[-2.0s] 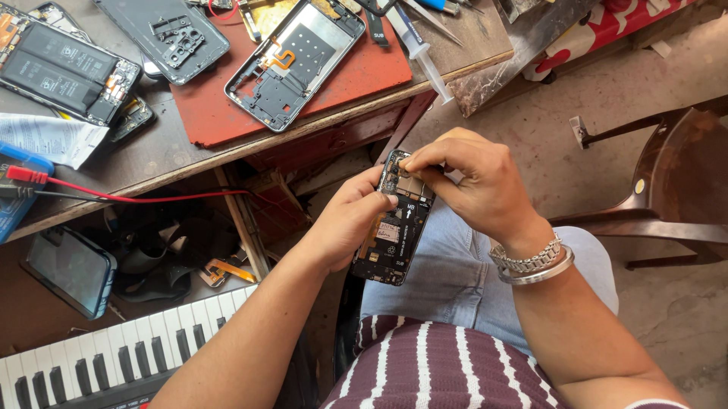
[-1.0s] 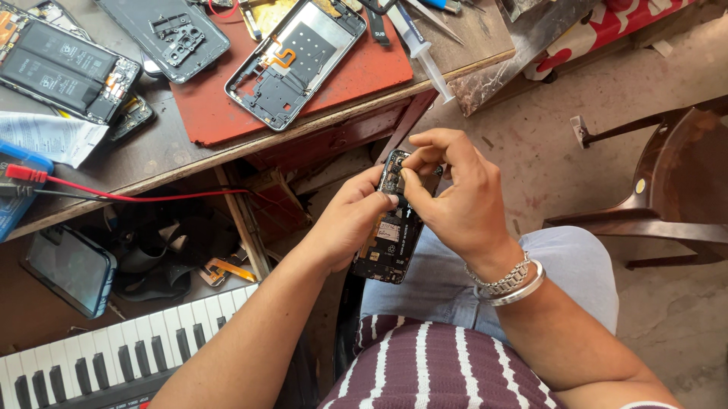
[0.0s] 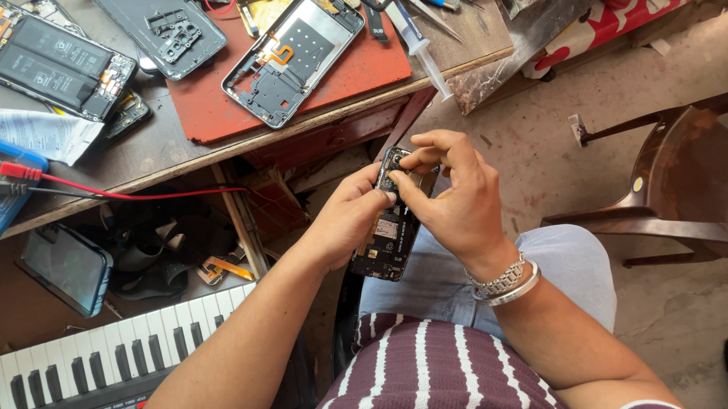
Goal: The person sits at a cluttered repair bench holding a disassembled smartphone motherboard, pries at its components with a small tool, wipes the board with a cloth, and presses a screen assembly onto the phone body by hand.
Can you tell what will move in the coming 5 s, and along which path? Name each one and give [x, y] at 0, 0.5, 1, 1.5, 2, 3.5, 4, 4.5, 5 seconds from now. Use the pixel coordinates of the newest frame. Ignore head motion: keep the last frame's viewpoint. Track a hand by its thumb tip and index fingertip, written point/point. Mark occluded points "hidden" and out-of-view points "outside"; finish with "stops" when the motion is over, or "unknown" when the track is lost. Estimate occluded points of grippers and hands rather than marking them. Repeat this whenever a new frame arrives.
opened black smartphone with exposed board: [392, 215] [391, 214] [392, 213] [391, 210] [394, 210] [398, 203] [401, 203] [386, 198] [393, 181]
left hand: [394, 196]/[413, 175] [394, 195]/[413, 175] [392, 194]/[412, 169] [394, 178]/[411, 164] [394, 184]/[412, 166] [391, 172]/[405, 167] [393, 174]/[405, 165] [368, 155]/[394, 153] [387, 192]/[407, 148]
right hand: [400, 171]/[422, 137] [402, 169]/[430, 138] [412, 164]/[437, 138] [407, 175]/[408, 157] [404, 173]/[409, 160] [407, 175]/[419, 149] [409, 173]/[422, 152] [405, 176]/[406, 152] [429, 155]/[426, 144]

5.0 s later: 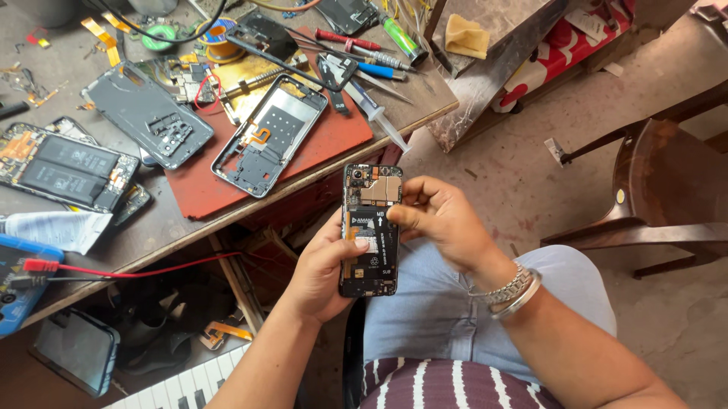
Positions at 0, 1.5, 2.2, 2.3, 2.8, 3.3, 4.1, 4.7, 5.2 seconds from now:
yellow cleaning cloth: [466, 36] [396, 196] [373, 196] [389, 193] [374, 196] [378, 197] [382, 200] stops
right hand: [400, 203]/[397, 193] [386, 198]/[385, 181] [385, 199]/[373, 189] [388, 195]/[377, 184] [386, 200]/[376, 188] [389, 196]/[377, 188] [396, 199]/[382, 191] [395, 201]/[380, 192] [393, 209]/[378, 198]

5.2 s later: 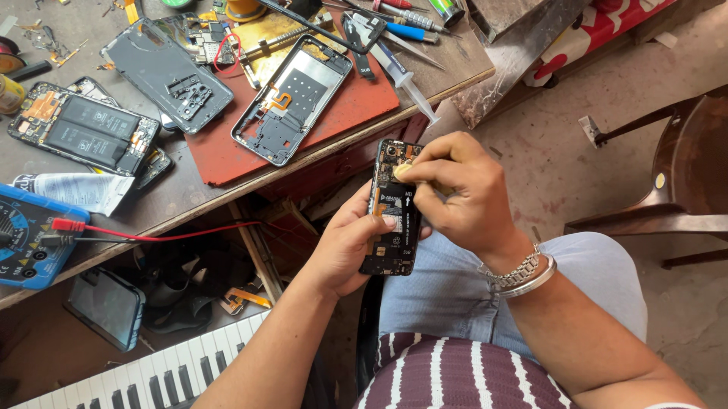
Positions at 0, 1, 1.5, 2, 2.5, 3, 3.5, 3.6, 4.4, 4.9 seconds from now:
yellow cleaning cloth: [404, 173] [431, 171] [489, 155] [476, 167] [415, 165] [414, 164] [440, 176] [447, 171] [447, 174] [458, 179]
right hand: [419, 182]/[403, 169] [448, 174]/[436, 172] [482, 149]/[480, 143] [447, 165]/[455, 154] [416, 170]/[411, 153] [425, 175]/[414, 162] [425, 180]/[435, 150] [428, 176]/[445, 144] [430, 178]/[436, 160] [438, 180]/[448, 163]

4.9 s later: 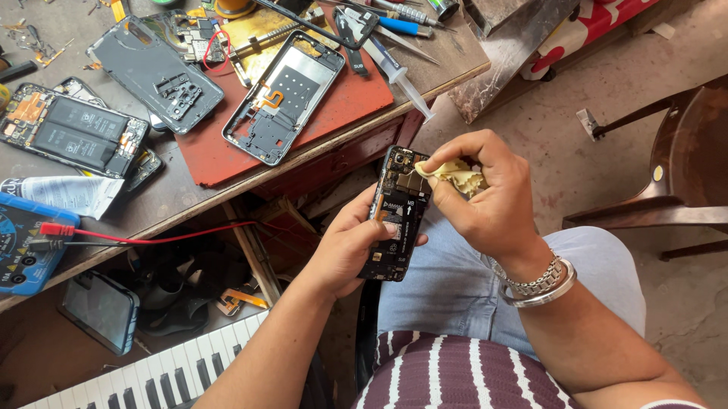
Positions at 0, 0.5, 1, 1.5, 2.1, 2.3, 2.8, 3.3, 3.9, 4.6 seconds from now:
yellow cleaning cloth: [454, 176] [433, 184] [438, 185] [436, 181] [435, 191] [434, 193] [499, 161] [470, 131] [406, 40] [410, 44]
left hand: [393, 231]/[410, 183] [389, 229]/[407, 182] [394, 234]/[412, 181] [392, 233]/[411, 182] [391, 230]/[409, 183] [390, 229]/[410, 182] [377, 226]/[407, 177] [377, 226]/[402, 174] [380, 228]/[403, 177] [385, 234]/[406, 179]
right hand: [433, 177]/[443, 159] [421, 185]/[417, 171] [421, 183]/[424, 172] [421, 181]/[427, 175] [417, 188]/[418, 176] [423, 190]/[421, 178] [476, 155]/[485, 147] [467, 142]/[477, 133] [429, 59]/[429, 16] [418, 155]/[407, 145]

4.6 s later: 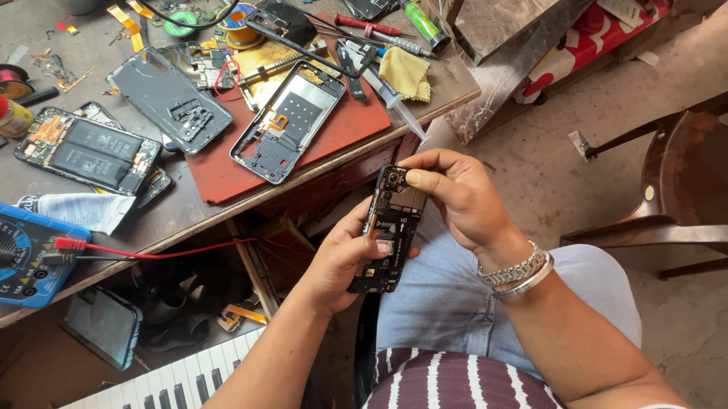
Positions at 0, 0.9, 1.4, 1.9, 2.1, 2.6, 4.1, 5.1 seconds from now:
opened black smartphone with exposed board: [388, 229] [387, 232] [387, 230] [388, 233] [389, 233] [388, 234] [407, 228] [393, 214]
left hand: [383, 250]/[403, 198] [382, 250]/[402, 196] [378, 246]/[401, 196] [379, 247]/[402, 198] [380, 247]/[403, 197] [380, 250]/[405, 200] [392, 259]/[417, 221] [407, 249]/[398, 198]
right hand: [414, 176]/[403, 165] [415, 174]/[404, 166] [419, 170]/[399, 165] [413, 183]/[400, 167] [415, 183]/[402, 165] [424, 181]/[403, 166] [447, 204]/[442, 179] [425, 184]/[421, 172]

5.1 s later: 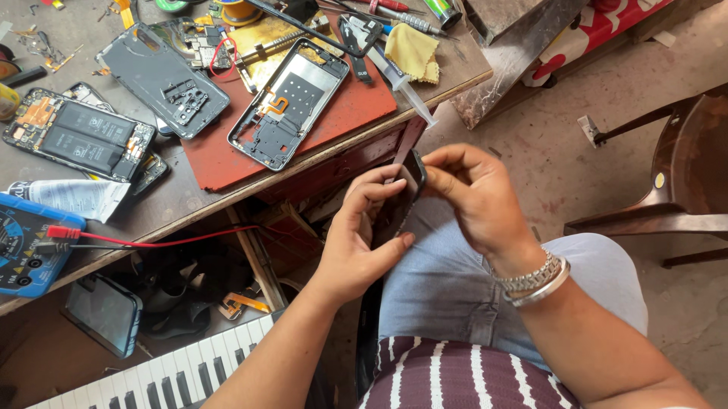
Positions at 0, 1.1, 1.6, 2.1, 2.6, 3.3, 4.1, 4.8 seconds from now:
opened black smartphone with exposed board: [398, 202] [400, 221] [401, 263] [399, 257] [399, 258] [399, 258] [383, 251] [372, 257]
left hand: [412, 239]/[404, 186] [390, 207]/[369, 159] [396, 227]/[397, 206] [396, 227]/[394, 199] [395, 227]/[394, 201] [393, 223]/[393, 199] [374, 199]/[401, 200] [378, 207]/[399, 220]
right hand: [432, 171]/[428, 159] [432, 190]/[414, 174] [434, 226]/[414, 198] [432, 225]/[410, 201] [431, 224]/[409, 200] [431, 223]/[411, 198] [417, 228]/[401, 186] [404, 214]/[404, 193]

